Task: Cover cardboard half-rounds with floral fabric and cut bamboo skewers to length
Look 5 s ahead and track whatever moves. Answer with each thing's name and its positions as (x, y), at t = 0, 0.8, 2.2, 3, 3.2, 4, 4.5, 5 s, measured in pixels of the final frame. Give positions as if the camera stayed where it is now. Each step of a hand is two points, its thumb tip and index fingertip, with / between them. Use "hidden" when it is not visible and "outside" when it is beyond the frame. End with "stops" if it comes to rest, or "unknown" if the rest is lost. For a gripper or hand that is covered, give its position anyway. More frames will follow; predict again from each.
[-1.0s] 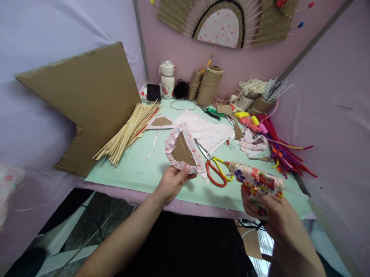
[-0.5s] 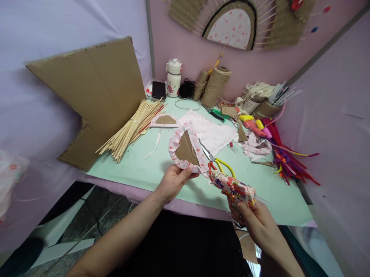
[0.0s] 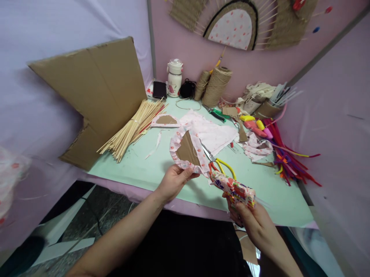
cardboard half-round wrapped in pink floral fabric: (188, 150) (190, 153) (190, 151) (187, 149) (188, 150) (197, 156) (193, 153) (194, 153)
colorful patterned hot glue gun: (234, 189) (234, 192) hidden (252, 175) stops
left hand: (190, 170)/(192, 169) (192, 173)/(195, 173) (192, 170)/(193, 171) (189, 167)/(192, 167) (191, 169)/(193, 169) (196, 172)/(197, 176) stops

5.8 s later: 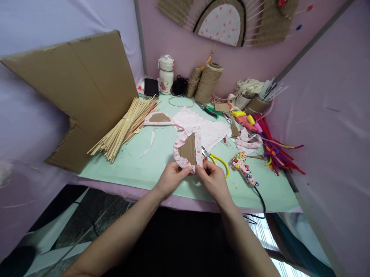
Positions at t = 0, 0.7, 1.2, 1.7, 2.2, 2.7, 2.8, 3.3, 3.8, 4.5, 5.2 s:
cardboard half-round wrapped in pink floral fabric: (188, 151) (181, 145) (182, 146) (184, 147) (184, 147) (185, 148) (187, 149) (193, 152) stops
left hand: (190, 169)/(191, 171) (186, 165)/(189, 163) (187, 165)/(190, 164) (187, 165)/(189, 165) (190, 170)/(191, 164) (189, 168)/(190, 166) (190, 168)/(191, 169) (195, 174)/(193, 169) (194, 173)/(191, 174) stops
right hand: (193, 167)/(201, 178) (190, 168)/(191, 167) (194, 166)/(194, 166) (199, 166)/(201, 162) (189, 168)/(193, 165) (193, 168)/(195, 165) (191, 169)/(194, 166) (193, 170)/(195, 172) (193, 171)/(196, 169) (195, 165)/(198, 171) (198, 161)/(198, 170)

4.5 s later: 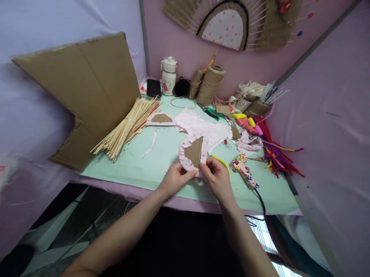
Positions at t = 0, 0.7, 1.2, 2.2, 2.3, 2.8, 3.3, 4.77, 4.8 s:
cardboard half-round wrapped in pink floral fabric: (194, 152) (194, 154) (196, 157) (190, 174) (190, 173) (190, 172) (193, 157) (170, 146) (169, 146)
colorful patterned hot glue gun: (245, 169) (245, 169) (245, 169) (245, 169) (245, 169) (245, 169) (245, 169) (231, 169) (224, 171)
left hand: (196, 174)/(193, 174) (197, 175)/(195, 175) (188, 167)/(192, 169) (184, 160)/(189, 162) (183, 159)/(189, 162) (181, 158)/(189, 160) (195, 177)/(198, 173) (175, 158)/(175, 155) (175, 158)/(175, 155)
right hand: (197, 165)/(200, 172) (200, 162)/(200, 171) (204, 166)/(205, 176) (196, 179)/(201, 191) (196, 179)/(201, 190) (197, 177)/(201, 187) (210, 167)/(201, 169) (220, 179)/(217, 175) (215, 180)/(213, 176)

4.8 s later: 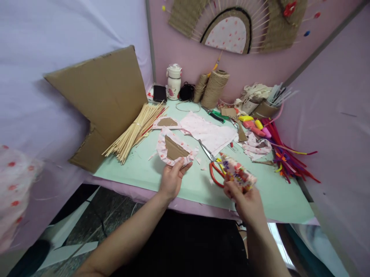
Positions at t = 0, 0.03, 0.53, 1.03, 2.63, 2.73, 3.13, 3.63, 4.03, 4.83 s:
cardboard half-round wrapped in pink floral fabric: (175, 148) (174, 148) (176, 151) (177, 152) (176, 150) (176, 150) (179, 151) (180, 151) (182, 152) (187, 154)
colorful patterned hot glue gun: (237, 172) (230, 174) (203, 180) (204, 179) (245, 169) (246, 170) (252, 173) stops
left hand: (180, 160)/(180, 158) (180, 160)/(180, 157) (181, 163)/(186, 159) (183, 165)/(188, 159) (180, 162)/(184, 158) (179, 162)/(183, 156) (181, 162)/(186, 161) (183, 164)/(189, 163) (184, 165)/(190, 164) (190, 169)/(195, 168)
right hand: (226, 182)/(222, 178) (220, 184)/(218, 179) (199, 189)/(196, 181) (200, 187)/(199, 179) (230, 179)/(230, 178) unknown

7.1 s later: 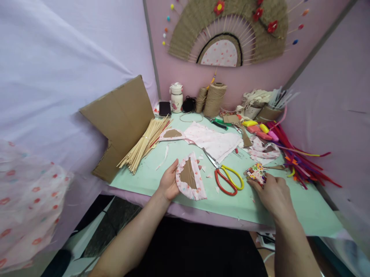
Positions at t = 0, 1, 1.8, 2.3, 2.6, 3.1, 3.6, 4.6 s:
cardboard half-round wrapped in pink floral fabric: (190, 176) (194, 185) stops
colorful patterned hot glue gun: (257, 175) (208, 190) (209, 190) (209, 189) (209, 189) (208, 194) (206, 196) (201, 200)
left hand: (176, 161)/(192, 160) (185, 170)/(197, 172) (187, 174)/(197, 175) stops
right hand: (247, 181)/(260, 176) (210, 197)/(205, 189) (214, 194)/(209, 191) (215, 194)/(211, 195) (216, 195)/(212, 196) (215, 198)/(212, 200) (214, 200)/(210, 202) (211, 206)/(207, 207)

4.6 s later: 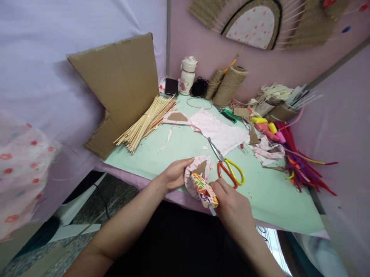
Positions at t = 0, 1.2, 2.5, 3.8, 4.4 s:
cardboard half-round wrapped in pink floral fabric: (198, 177) (198, 177) (199, 186) (199, 188) (202, 190)
colorful patterned hot glue gun: (204, 191) (260, 177) (264, 180) stops
left hand: (191, 162)/(202, 163) (193, 167)/(200, 165) (200, 175)/(206, 170) (203, 173)/(208, 171) (205, 177)/(206, 177)
right hand: (212, 197)/(208, 197) (249, 176)/(246, 165) (211, 164)/(209, 161) (205, 167)/(199, 167) (209, 167)/(210, 171)

